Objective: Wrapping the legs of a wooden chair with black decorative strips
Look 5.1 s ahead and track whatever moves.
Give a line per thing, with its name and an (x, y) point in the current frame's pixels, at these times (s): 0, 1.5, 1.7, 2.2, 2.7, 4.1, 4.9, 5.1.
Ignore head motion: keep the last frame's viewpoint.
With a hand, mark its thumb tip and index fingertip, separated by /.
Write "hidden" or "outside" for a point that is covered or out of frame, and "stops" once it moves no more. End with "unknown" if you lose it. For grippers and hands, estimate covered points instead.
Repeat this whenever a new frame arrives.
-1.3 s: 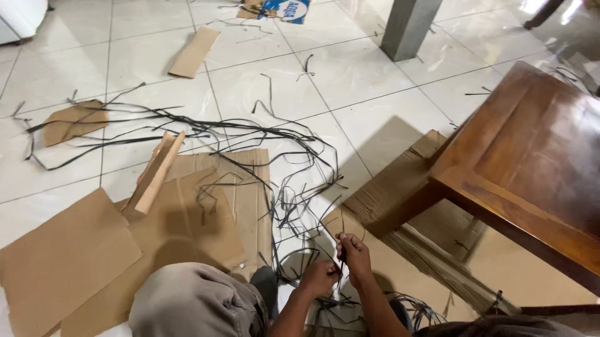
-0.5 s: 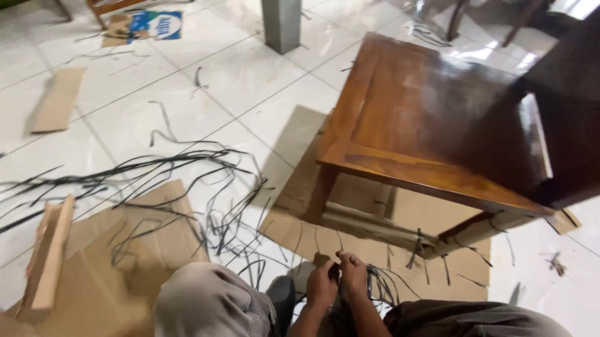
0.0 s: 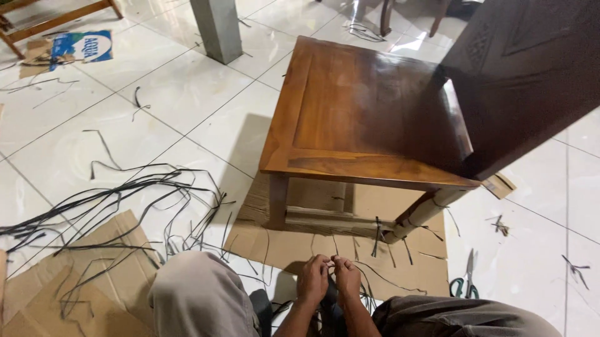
short black tying strip: (333, 259) (330, 231) (325, 223) (321, 220) (322, 215) (321, 209) stops
left hand: (324, 268)/(326, 262) (313, 215)/(313, 210) (313, 219)/(316, 209) (316, 220)/(319, 207) (321, 207)/(316, 212) (322, 201)/(320, 204) (319, 206)/(321, 205) (318, 208)/(320, 205)
right hand: (338, 258)/(330, 262) (332, 234)/(326, 233) (330, 226)/(324, 226) (331, 217)/(327, 219) (327, 211)/(325, 218) (322, 206)/(315, 226) (323, 213)/(327, 229) (322, 216)/(324, 223)

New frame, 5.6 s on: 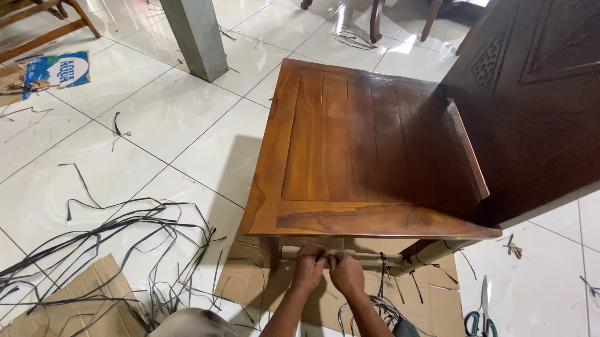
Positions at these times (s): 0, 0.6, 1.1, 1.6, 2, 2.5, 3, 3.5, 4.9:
right hand: (333, 260)/(336, 263) (334, 246)/(336, 252) (331, 243)/(341, 251) (340, 242)/(336, 240) (345, 266)/(337, 278) (332, 270)/(333, 262) (328, 265)/(323, 264) (328, 268)/(321, 271) (329, 272)/(327, 273)

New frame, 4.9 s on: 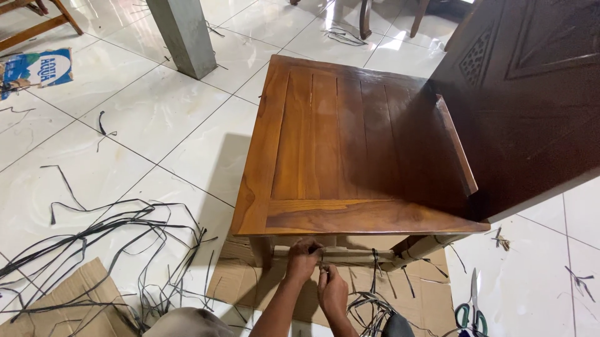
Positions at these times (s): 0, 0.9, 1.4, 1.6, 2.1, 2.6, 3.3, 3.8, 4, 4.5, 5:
left hand: (322, 251)/(321, 249) (323, 250)/(326, 246) (321, 252)/(327, 247) (319, 254)/(324, 250) (320, 252)/(324, 249) (319, 253)/(324, 250) (316, 245)/(316, 248) (316, 248)/(317, 248) (316, 246)/(317, 249) (316, 240)/(314, 249) (314, 242)/(309, 248)
right hand: (324, 272)/(322, 273) (325, 262)/(324, 260) (325, 264)/(324, 256) (326, 260)/(328, 253) (330, 255)/(333, 256) (326, 260)/(328, 253) (325, 259)/(320, 260) (323, 260)/(322, 266) (325, 264)/(324, 267) (324, 267)/(322, 274) (321, 268)/(319, 271)

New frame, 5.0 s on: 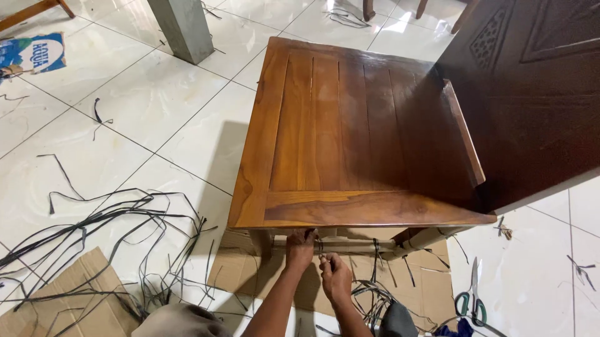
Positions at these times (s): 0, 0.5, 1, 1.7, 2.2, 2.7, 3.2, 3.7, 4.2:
left hand: (317, 232)/(312, 239) (321, 241)/(323, 241) (320, 239)/(322, 237) (317, 245)/(319, 242) stops
right hand: (324, 259)/(321, 262) (328, 246)/(323, 247) (324, 248)/(325, 243) (326, 248)/(328, 244) (328, 247)/(332, 245) (328, 248)/(330, 243) stops

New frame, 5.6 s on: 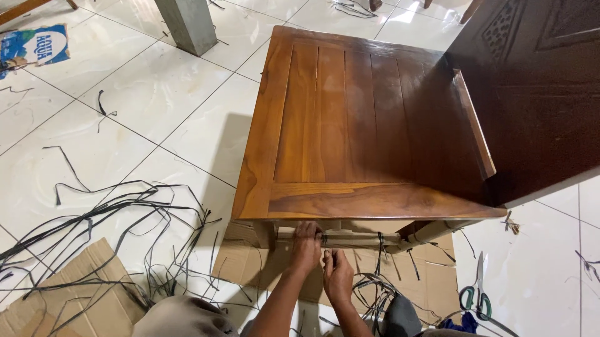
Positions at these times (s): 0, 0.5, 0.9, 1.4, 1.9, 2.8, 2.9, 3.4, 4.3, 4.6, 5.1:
left hand: (317, 237)/(319, 233) (310, 268)/(313, 249) (312, 306)/(315, 302) (306, 310)/(308, 304) (269, 312)/(273, 310) outside/(214, 332) outside/(213, 331) outside/(207, 329) (186, 308)/(176, 302) (181, 315)/(175, 307) (188, 316)/(177, 314)
right hand: (327, 255)/(327, 260) (327, 309)/(330, 307) (325, 312)/(328, 317) (306, 321)/(310, 317) (272, 325)/(274, 312) outside/(238, 334) outside/(237, 336) outside outside/(249, 334) outside/(245, 336) outside

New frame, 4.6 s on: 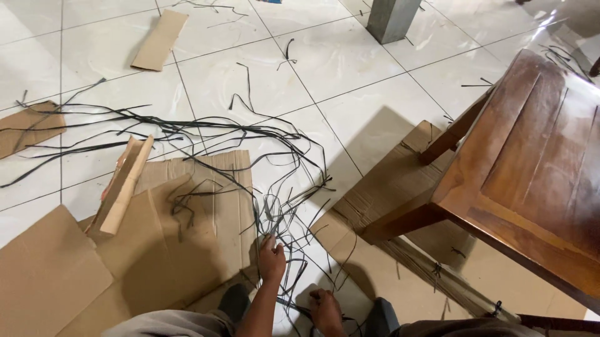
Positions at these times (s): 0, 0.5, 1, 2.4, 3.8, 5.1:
thin black strip: hidden hidden (283, 240) (262, 253) (292, 245) (309, 247)
left hand: (279, 245)/(275, 236) (287, 249)/(282, 242) (294, 253)/(284, 243) (260, 252)/(258, 249) (295, 250)/(289, 239) (279, 225)/(281, 227)
right hand: (311, 302)/(313, 296) (313, 304)/(311, 297) (313, 305)/(311, 298) (310, 296)/(312, 291) (315, 296)/(315, 288) (329, 264)/(324, 272)

